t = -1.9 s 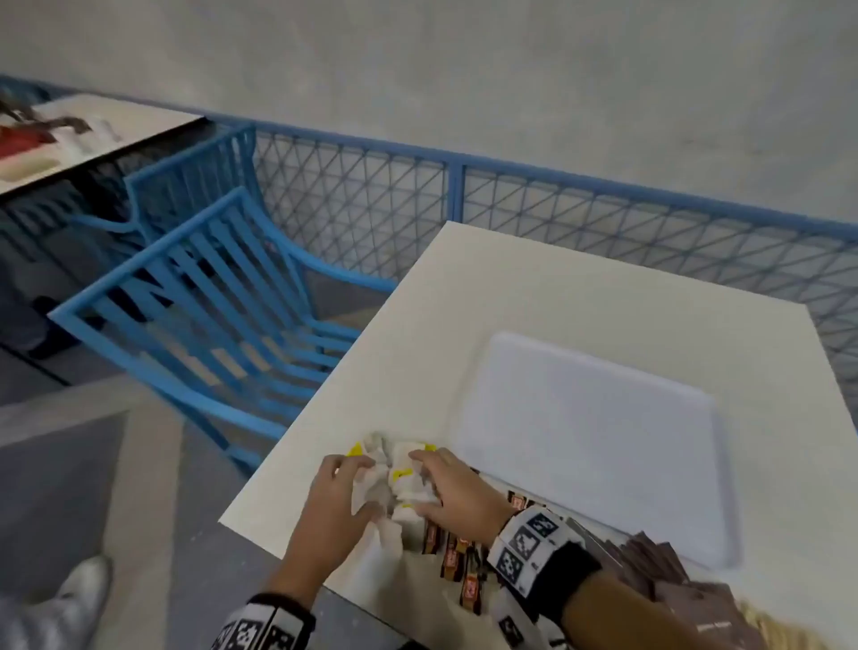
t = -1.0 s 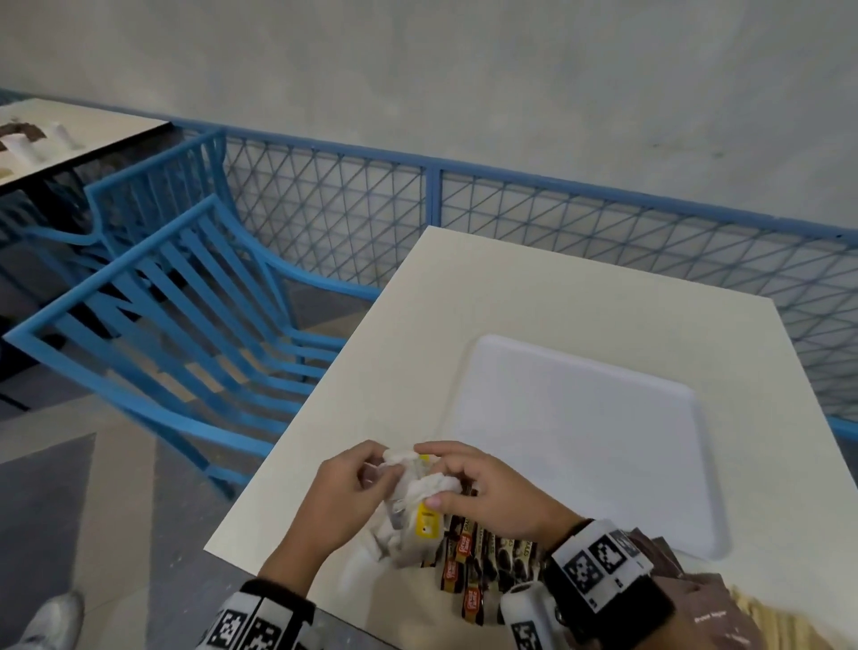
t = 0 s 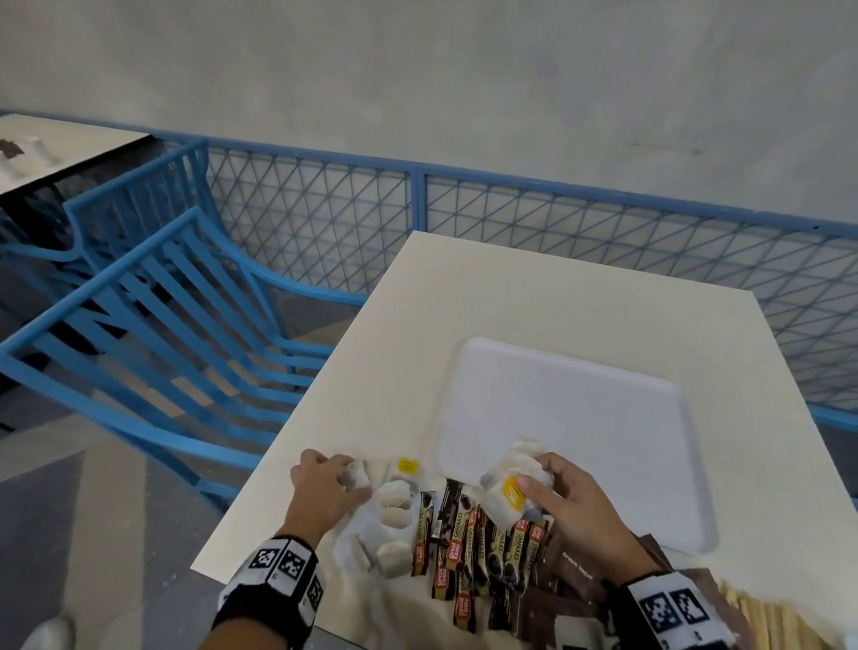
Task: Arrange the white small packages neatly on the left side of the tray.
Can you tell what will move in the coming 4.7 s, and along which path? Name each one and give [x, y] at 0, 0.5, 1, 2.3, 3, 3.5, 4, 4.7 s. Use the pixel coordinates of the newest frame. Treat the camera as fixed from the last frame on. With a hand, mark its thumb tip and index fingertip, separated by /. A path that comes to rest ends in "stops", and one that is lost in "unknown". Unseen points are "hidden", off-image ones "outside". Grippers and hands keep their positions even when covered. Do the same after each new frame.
bunch of white tea bags: [513, 484] [496, 472] [464, 469] [495, 412] [440, 377] [434, 368] stops
small clump of white tea bags: [353, 474] [351, 457] hidden hidden hidden hidden hidden hidden
white tea bag: hidden hidden hidden [572, 410] [496, 349] [484, 345] [480, 335] [480, 335]
tea bag with yellow tag: hidden hidden hidden hidden [467, 372] [459, 365] [461, 359] [509, 346]
left hand: [369, 486]/[352, 460] [353, 455]/[364, 456] [436, 412]/[479, 437] [491, 397]/[516, 401] [434, 369]/[449, 360] [428, 362]/[442, 352] [431, 355]/[449, 346] [428, 355]/[447, 355]
right hand: [517, 478]/[515, 473] [503, 463]/[498, 454] [464, 454]/[464, 444] [579, 382]/[570, 388] [496, 357]/[508, 346] [486, 347]/[509, 338] [486, 340]/[480, 366] [504, 350]/[506, 349]

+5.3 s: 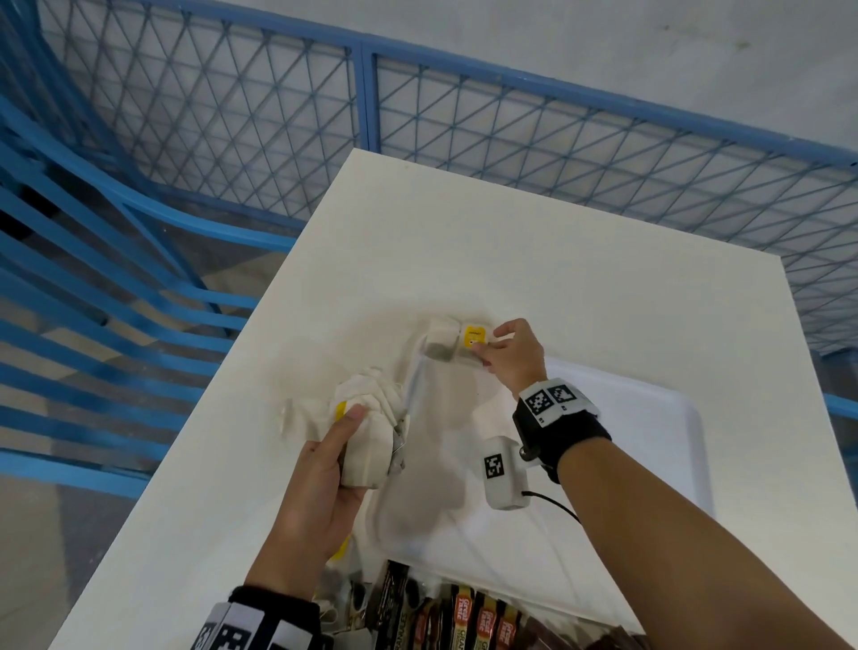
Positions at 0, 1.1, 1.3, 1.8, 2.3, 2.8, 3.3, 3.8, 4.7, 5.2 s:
bunch of white tea bags: [369, 426] [396, 428] [383, 429] [350, 440] [345, 438] [354, 436] [372, 433] [390, 455] [397, 470] [355, 459]
white tea bag: hidden [411, 474] [424, 472] [469, 427] [441, 356] [434, 350] stops
white tea bag: hidden hidden hidden hidden hidden hidden hidden hidden [455, 416] [479, 389]
left hand: [364, 407]/[388, 403] [393, 418]/[415, 409] [383, 417]/[405, 410] [340, 423]/[365, 420] [339, 421]/[368, 417] [348, 419]/[373, 417] [364, 415]/[388, 408] [380, 440]/[401, 421] [406, 458]/[421, 446] [362, 447]/[379, 446]
right hand: [471, 344]/[495, 336] [400, 469]/[436, 427] [418, 462]/[431, 449] [459, 456]/[453, 429] [440, 382]/[466, 364] [441, 366]/[470, 356] [400, 399]/[396, 402] [430, 438]/[411, 410] [457, 427]/[443, 435] [473, 408]/[473, 397]

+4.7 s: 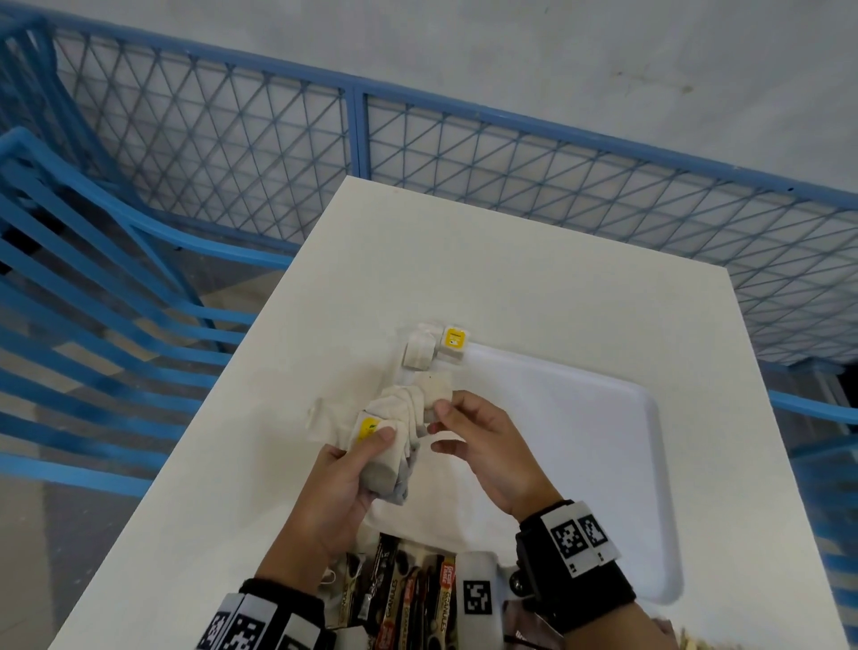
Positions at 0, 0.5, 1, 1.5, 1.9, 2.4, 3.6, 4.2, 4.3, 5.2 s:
bunch of white tea bags: [387, 440] [351, 434] [354, 432] [364, 431] [374, 432] [365, 438] [352, 432] [371, 435] [370, 435] [357, 441]
white tea bag: [436, 391] [459, 378] [447, 352] stops
white tea bag: hidden hidden hidden hidden hidden [410, 398] [416, 358] stops
left hand: [395, 429]/[407, 421] [357, 422]/[372, 423] [358, 421]/[371, 414] [368, 422]/[382, 420] [378, 420]/[392, 420] [370, 424]/[385, 425] [356, 420]/[369, 419] [371, 422]/[384, 418] [371, 425]/[386, 420] [365, 425]/[373, 429]
right hand: [439, 404]/[427, 411] [455, 396]/[454, 387] [444, 367]/[456, 363] [450, 361]/[475, 353] [414, 384]/[399, 397] [417, 417]/[408, 415] [422, 370]/[447, 358] [397, 432]/[388, 425] [400, 430]/[393, 425] [438, 416]/[431, 406]

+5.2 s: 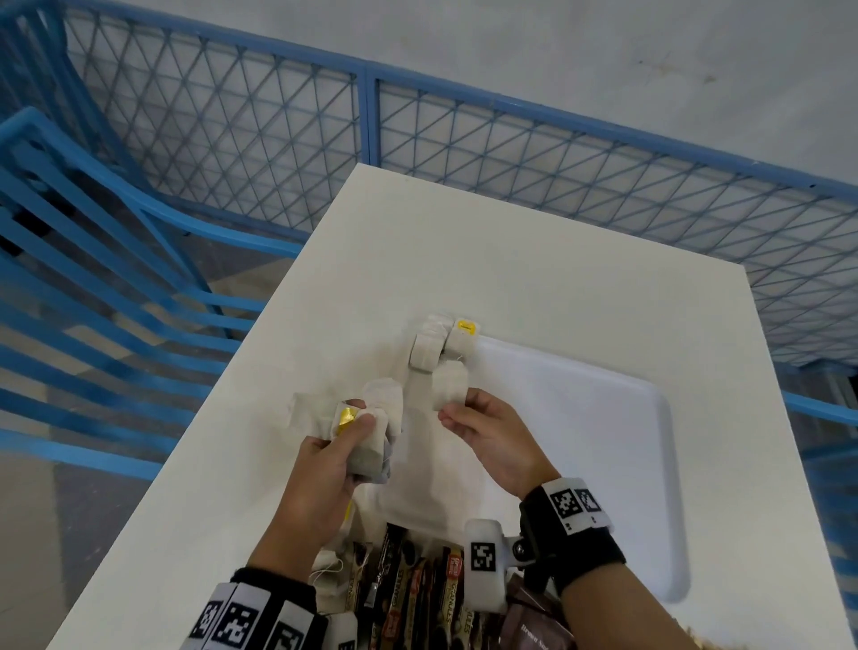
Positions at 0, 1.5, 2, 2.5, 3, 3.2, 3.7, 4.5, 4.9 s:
bunch of white tea bags: [367, 432] [375, 448] [354, 456] [353, 451] [361, 449] [372, 454] [392, 477] [379, 471] [363, 462]
white tea bag: [449, 385] [456, 351] stops
white tea bag: hidden [395, 404] [429, 383] [422, 361] stops
white tea bag: hidden hidden hidden hidden hidden hidden [424, 459] [423, 458] [457, 387]
left hand: [376, 416]/[383, 420] [381, 421]/[393, 401] [364, 432]/[373, 428] [360, 427]/[369, 418] [370, 423]/[381, 424] [378, 419]/[396, 425] [408, 450]/[416, 451] [395, 447]/[403, 447] [367, 443]/[356, 472]
right hand: [448, 408]/[441, 399] [397, 424]/[393, 426] [429, 403]/[435, 392] [423, 375]/[433, 373] [409, 368]/[413, 384] [376, 441]/[391, 438] [433, 449]/[438, 459] [433, 474]/[434, 428] [458, 405]/[471, 392]

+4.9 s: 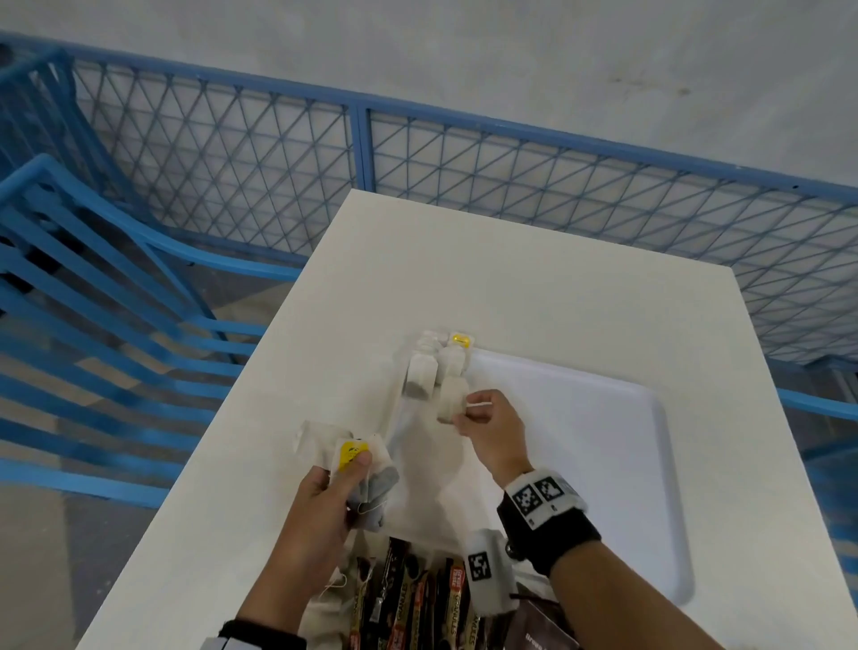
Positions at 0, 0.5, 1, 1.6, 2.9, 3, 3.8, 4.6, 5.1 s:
bunch of white tea bags: [362, 476] [374, 476] [383, 475] [370, 485] [347, 477] [346, 477] [374, 496] [362, 491] [359, 495]
white tea bag: [453, 399] [449, 379] [446, 375] [446, 375] [446, 375] [446, 375] [446, 375] [446, 375] hidden
tea bag with yellow tag: hidden hidden hidden [436, 439] [412, 394] stops
tea bag with yellow tag: hidden hidden hidden hidden hidden hidden [379, 453] [463, 402] [448, 388]
left hand: [366, 457]/[355, 486] [377, 455]/[376, 470] [385, 450]/[378, 482] [378, 456]/[393, 454] [351, 452]/[365, 448] [350, 452]/[364, 447] [363, 436]/[406, 464] [355, 448]/[384, 468] [352, 447]/[381, 467]
right hand: [455, 417]/[467, 403] [455, 392]/[470, 377] [422, 403]/[419, 427] [431, 439]/[442, 447] [427, 402]/[436, 391] [429, 398]/[437, 386] [377, 464]/[386, 457] [455, 429]/[455, 415] [446, 407]/[461, 397]

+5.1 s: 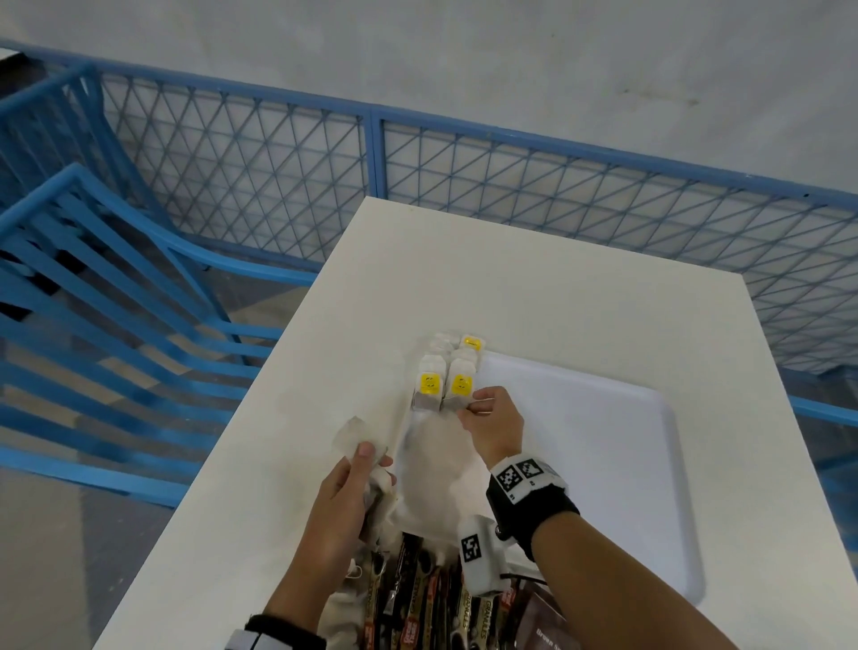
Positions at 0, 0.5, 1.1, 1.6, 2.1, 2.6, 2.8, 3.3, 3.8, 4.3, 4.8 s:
bunch of white tea bags: [375, 488] [395, 497] [383, 491] [366, 510] [358, 499] [356, 468] [365, 468] [393, 485] [371, 477] [368, 482] [377, 482]
white tea bag: hidden hidden [420, 458] [434, 417] [420, 405] stops
tea bag with yellow tag: hidden hidden hidden hidden hidden hidden [401, 484] [433, 486] [424, 481] [458, 402] [454, 402]
left hand: [368, 441]/[397, 462] [397, 455]/[409, 478] [408, 466]/[410, 482] [377, 470]/[385, 476] [367, 491]/[376, 474] [373, 477]/[374, 453] [390, 474]/[387, 453] [428, 481]/[418, 475] [400, 482]/[392, 465] [368, 479]/[368, 457] [385, 477]/[399, 468]
right hand: [457, 407]/[473, 398] [433, 403]/[436, 407] [431, 456]/[431, 463] [440, 440]/[438, 428] [430, 422]/[440, 417] [410, 445]/[410, 468] [386, 499]/[393, 497] [423, 503]/[444, 503] [437, 500]/[437, 475] [465, 420]/[485, 404] [455, 410]/[466, 412]

